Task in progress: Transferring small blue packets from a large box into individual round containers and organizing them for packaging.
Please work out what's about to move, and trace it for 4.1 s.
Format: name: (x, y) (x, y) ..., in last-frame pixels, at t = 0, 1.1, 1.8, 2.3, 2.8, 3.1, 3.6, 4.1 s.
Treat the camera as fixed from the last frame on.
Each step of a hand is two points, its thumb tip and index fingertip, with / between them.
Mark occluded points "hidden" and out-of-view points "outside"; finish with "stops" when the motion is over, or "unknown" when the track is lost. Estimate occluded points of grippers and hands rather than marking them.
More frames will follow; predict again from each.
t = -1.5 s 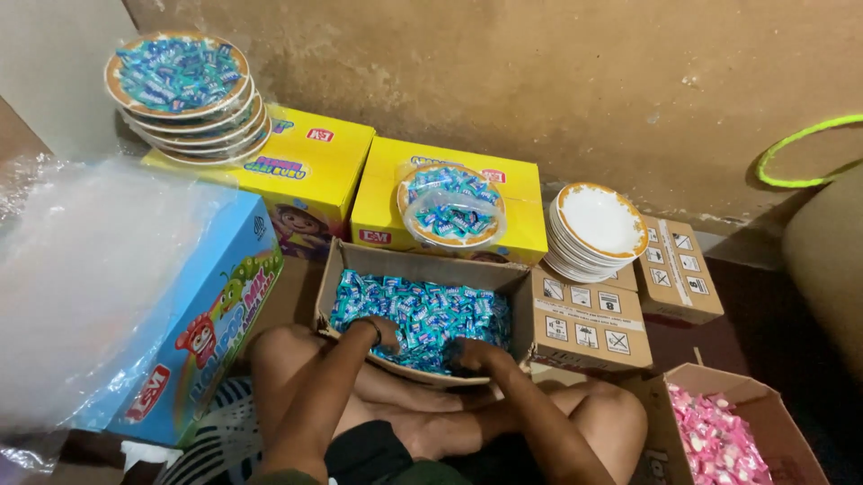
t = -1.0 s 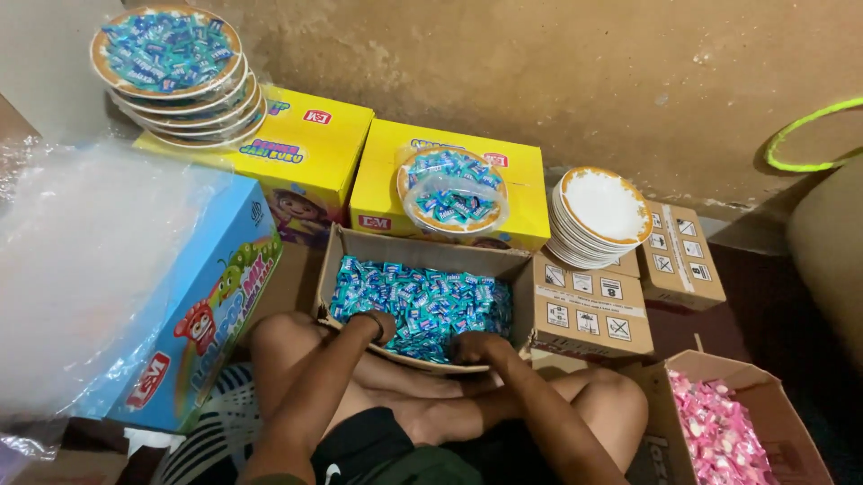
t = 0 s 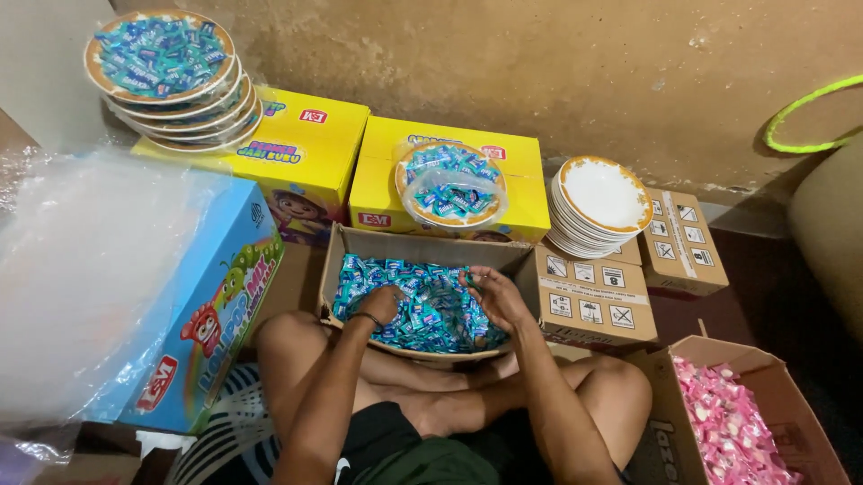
left hand: (392, 302)/(402, 297) (389, 291)/(397, 285) (454, 240)/(467, 234) (460, 265)/(452, 262) (399, 340)/(391, 329) (392, 336)/(386, 333) (396, 338)/(390, 334) (395, 327)/(394, 330)
right hand: (474, 277)/(471, 268) (462, 314)/(462, 317) (458, 332)/(458, 332) (455, 335)/(458, 332) (457, 354)/(454, 337) (457, 354)/(451, 346) (457, 346)/(457, 343) (461, 337)/(460, 334)

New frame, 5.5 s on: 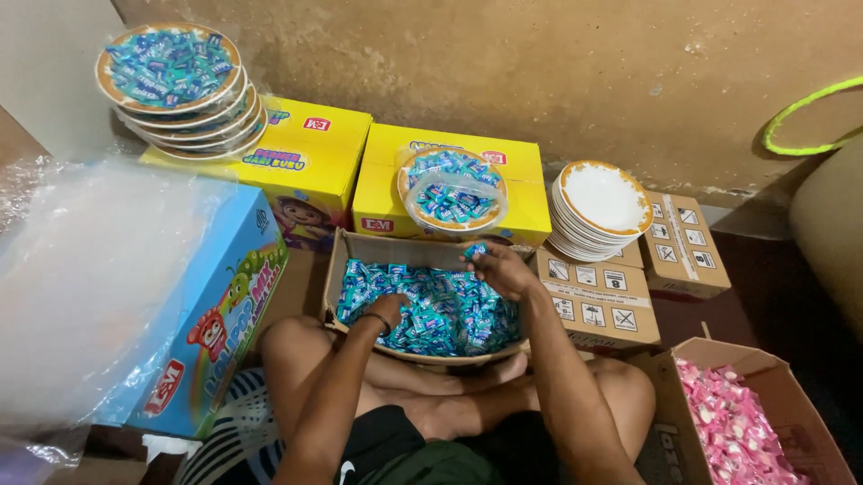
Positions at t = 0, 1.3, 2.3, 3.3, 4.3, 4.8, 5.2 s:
small blue candy packets: hidden hidden hidden hidden (482, 273) (487, 257) (478, 232)
left hand: (395, 311)/(407, 304) (402, 294)/(404, 291) (475, 227)/(470, 203) (401, 341)/(398, 341) (398, 287)/(412, 269) (403, 277)/(406, 264) (401, 280)/(407, 269)
right hand: (474, 254)/(466, 244) (468, 334)/(469, 332) (466, 332)/(462, 329) (460, 358)/(456, 347) (479, 273)/(476, 270) (486, 255)/(500, 260) (478, 230)/(481, 215)

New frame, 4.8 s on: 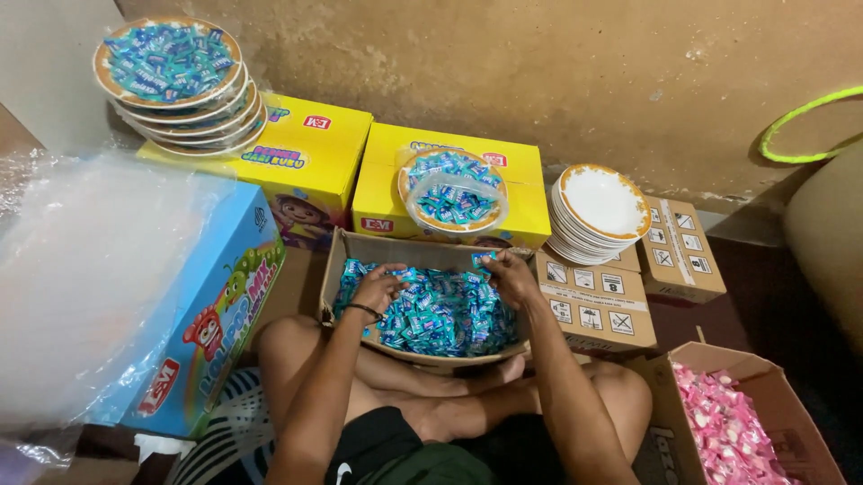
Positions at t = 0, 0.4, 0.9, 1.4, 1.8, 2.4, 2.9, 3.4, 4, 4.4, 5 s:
small blue candy packets: (483, 260) (475, 235) hidden hidden hidden hidden hidden hidden hidden hidden hidden
small blue candy packet: (403, 275) (404, 279) (402, 279) (400, 279) (433, 244) hidden hidden hidden hidden hidden hidden
left hand: (399, 279)/(403, 266) (396, 282)/(403, 271) (395, 283)/(403, 271) (392, 280)/(400, 269) (421, 242)/(430, 230) (456, 264)/(456, 240) (416, 340)/(412, 319) (409, 336)/(410, 334) (408, 322)/(406, 327) (423, 309)/(410, 317) (404, 270)/(405, 281)
right hand: (482, 258)/(496, 263) (475, 233)/(478, 218) (438, 213)/(449, 202) (442, 206)/(447, 198) (457, 277)/(456, 275) (456, 324)/(458, 323) (452, 347)/(446, 341) (451, 347)/(451, 343) (448, 350)/(456, 345) (443, 349)/(446, 347) (459, 352)/(460, 351)

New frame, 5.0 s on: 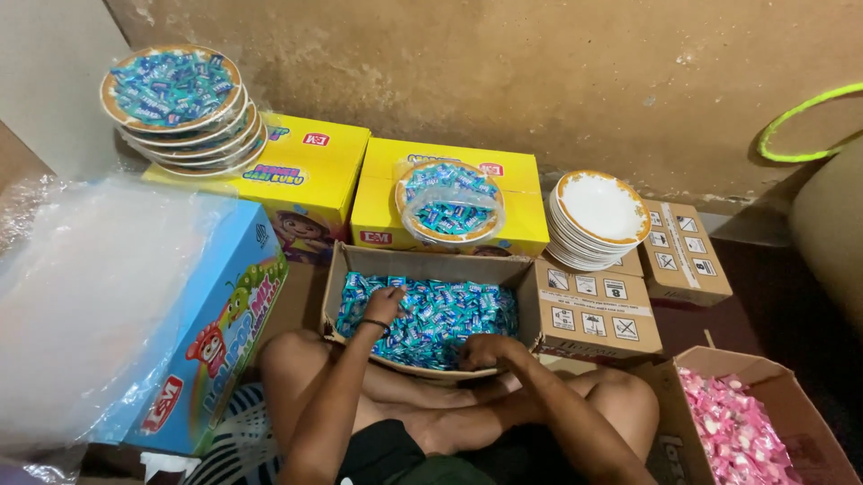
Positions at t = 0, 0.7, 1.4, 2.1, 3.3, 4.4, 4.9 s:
left hand: (404, 287)/(405, 297) (376, 281)/(383, 280) (374, 295)/(374, 281) (404, 282)/(405, 271) (455, 290)/(460, 276) (411, 337)/(411, 339) (397, 285)/(400, 282)
right hand: (461, 368)/(462, 367) (474, 231)/(468, 226) (437, 227)/(460, 214) (442, 348)/(452, 352) (451, 350)/(457, 340) (455, 369)/(453, 365) (449, 363)/(448, 364)

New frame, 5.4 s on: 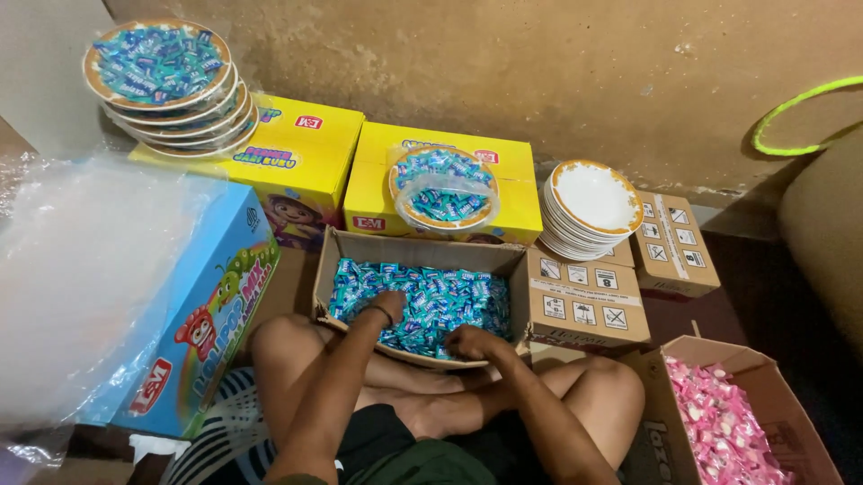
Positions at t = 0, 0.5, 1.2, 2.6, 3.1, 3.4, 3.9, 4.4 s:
small blue candy packet: hidden (439, 342) (457, 309) hidden hidden hidden hidden hidden
left hand: (398, 311)/(406, 304) (403, 339)/(398, 338) (393, 269)/(396, 252) (440, 179)/(437, 182) (419, 284)/(427, 272) (397, 335)/(387, 321) (397, 335)/(396, 334) (403, 339)/(405, 337)
right hand: (449, 351)/(443, 350) (444, 349)/(443, 340) (453, 314)/(455, 316) (451, 211)/(459, 201) (463, 280)/(457, 271) (456, 354)/(458, 343) stops

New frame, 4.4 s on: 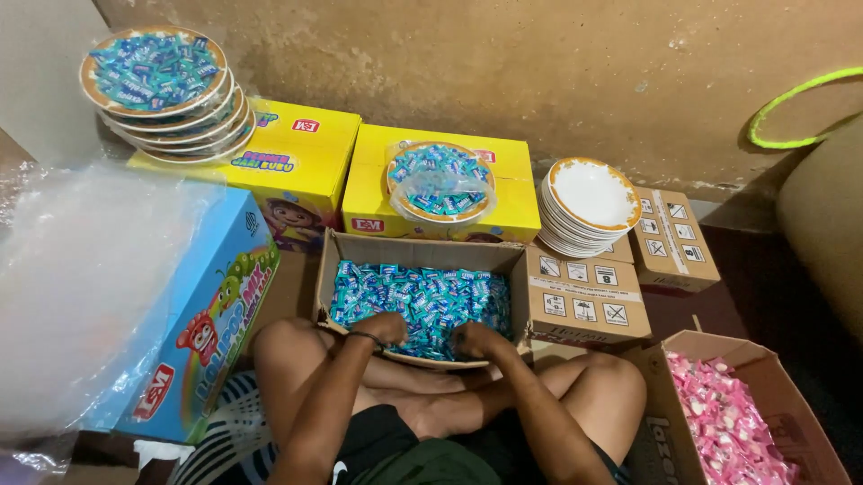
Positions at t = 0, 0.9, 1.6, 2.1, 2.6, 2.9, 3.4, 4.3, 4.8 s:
left hand: (401, 344)/(403, 341) (399, 332)/(408, 328) (401, 338)/(406, 341) (433, 215)/(439, 214) (449, 223)/(452, 207) (452, 236)/(450, 213) (397, 336)/(393, 307) (389, 339)/(385, 333) (390, 347)/(386, 334)
right hand: (453, 350)/(452, 346) (465, 293)/(460, 296) (462, 277)/(457, 271) (460, 333)/(462, 334) (458, 335)/(459, 333) (458, 334)/(459, 333) (456, 359)/(452, 334) (457, 333)/(457, 328) (479, 286)/(485, 291)

